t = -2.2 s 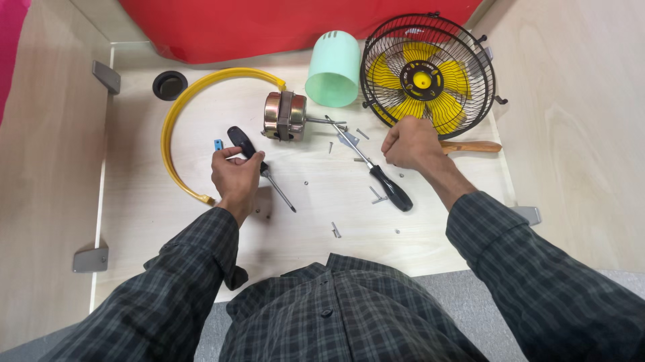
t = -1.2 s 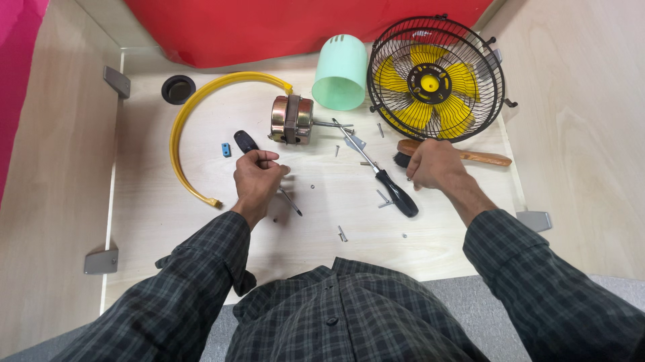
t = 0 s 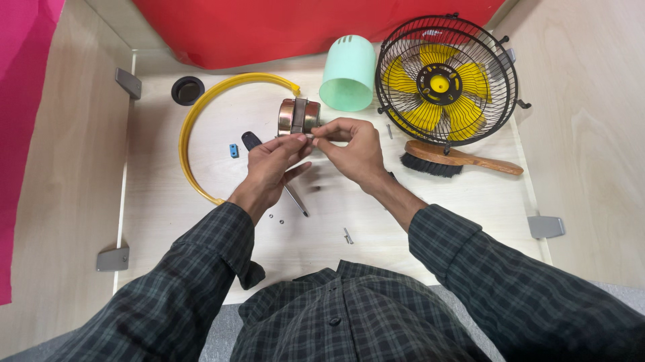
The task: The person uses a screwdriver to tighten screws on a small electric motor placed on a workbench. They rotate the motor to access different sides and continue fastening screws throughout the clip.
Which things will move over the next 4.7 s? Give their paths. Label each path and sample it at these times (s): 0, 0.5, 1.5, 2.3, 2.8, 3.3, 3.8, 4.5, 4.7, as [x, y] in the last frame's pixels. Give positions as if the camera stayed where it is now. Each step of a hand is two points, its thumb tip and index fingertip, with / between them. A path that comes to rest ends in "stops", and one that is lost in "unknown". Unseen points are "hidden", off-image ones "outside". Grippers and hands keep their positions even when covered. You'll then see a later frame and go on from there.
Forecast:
small metal electric motor: [299, 118] [304, 118] [303, 151] stops
left hand: [300, 139]/[305, 140] [278, 124]/[280, 128] [283, 129]/[283, 128] [286, 132]/[287, 136] [286, 137]/[286, 140] [285, 134]/[284, 147] [285, 136]/[285, 141] stops
right hand: [318, 141]/[316, 135] [292, 121]/[316, 105] [295, 151]/[306, 138] stops

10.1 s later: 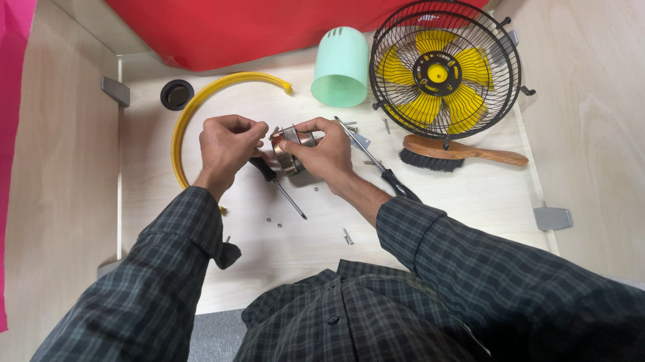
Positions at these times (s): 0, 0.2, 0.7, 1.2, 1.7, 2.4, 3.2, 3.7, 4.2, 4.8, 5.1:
left hand: [264, 126]/[260, 131] [267, 131]/[265, 131] [271, 137]/[272, 134] [279, 134]/[277, 133] [273, 135]/[279, 133] stops

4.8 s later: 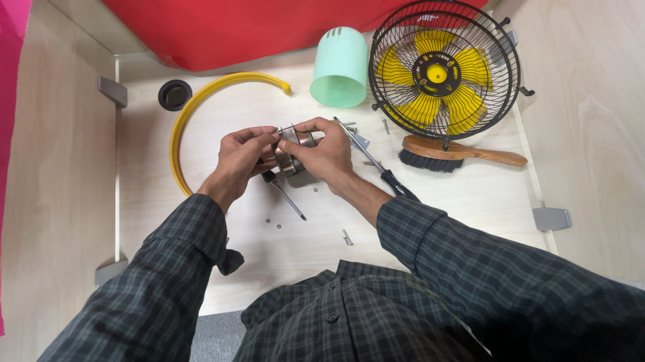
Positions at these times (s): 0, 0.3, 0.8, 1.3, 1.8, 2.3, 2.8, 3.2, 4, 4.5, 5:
black-handled Phillips screwdriver: [270, 178] [270, 178] [270, 178] [270, 178] [270, 178] [270, 178] [270, 178] [270, 178] [255, 174] [285, 127] [359, 118]
left hand: [273, 136]/[275, 134] [273, 134]/[276, 134] [273, 134]/[275, 134] [275, 134]/[275, 134] [273, 135]/[275, 133] [290, 137]/[276, 132] [301, 148]/[275, 133] [292, 141]/[267, 131] [256, 155]/[231, 153] [302, 130]/[291, 107] [315, 151]/[293, 130]
right hand: [283, 145]/[296, 135] [282, 145]/[295, 135] [282, 145]/[296, 133] [283, 145]/[296, 134] [281, 145]/[295, 134] [302, 144]/[307, 126] [363, 170]/[359, 150] [364, 171]/[357, 150] [328, 160]/[330, 156] [307, 106]/[304, 126] [385, 103]/[377, 117]

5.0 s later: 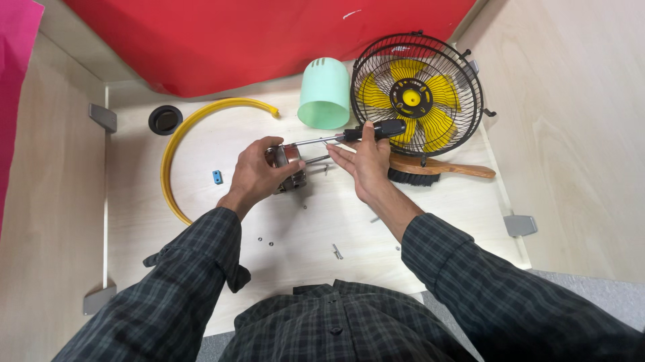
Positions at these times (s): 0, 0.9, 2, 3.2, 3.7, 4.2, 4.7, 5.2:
left hand: [303, 167]/[280, 146] [302, 170]/[289, 145] [306, 169]/[265, 128] [301, 172]/[277, 154] stops
right hand: [368, 121]/[360, 133] [368, 128]/[363, 139] [354, 134]/[358, 140] [356, 126]/[363, 136] [359, 127]/[362, 135] [360, 129]/[363, 136] [357, 127]/[361, 136] [359, 134]/[357, 136]

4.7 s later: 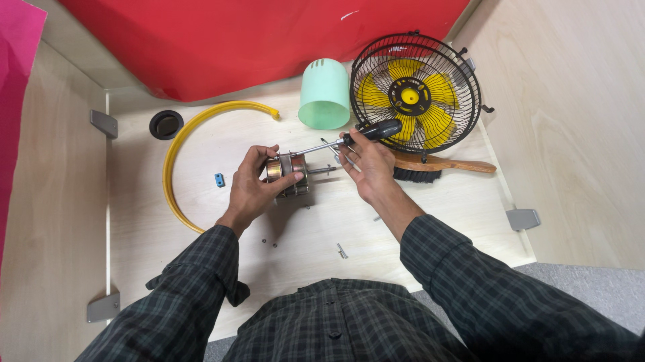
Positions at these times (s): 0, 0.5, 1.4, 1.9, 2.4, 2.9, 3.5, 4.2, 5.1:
black-handled Phillips screwdriver: [345, 141] [344, 141] [340, 149] [337, 154] [338, 151] [336, 142] [336, 143] [336, 149] [335, 141]
left hand: [300, 177]/[278, 158] [299, 176]/[276, 159] [290, 177]/[271, 162] stops
right hand: [352, 130]/[356, 138] [354, 136]/[352, 138] [349, 140]/[340, 145] [344, 143]/[336, 150] [339, 139]/[338, 148] [340, 134]/[337, 136] [340, 133]/[333, 136] [340, 141]/[337, 142] [335, 129]/[339, 136]

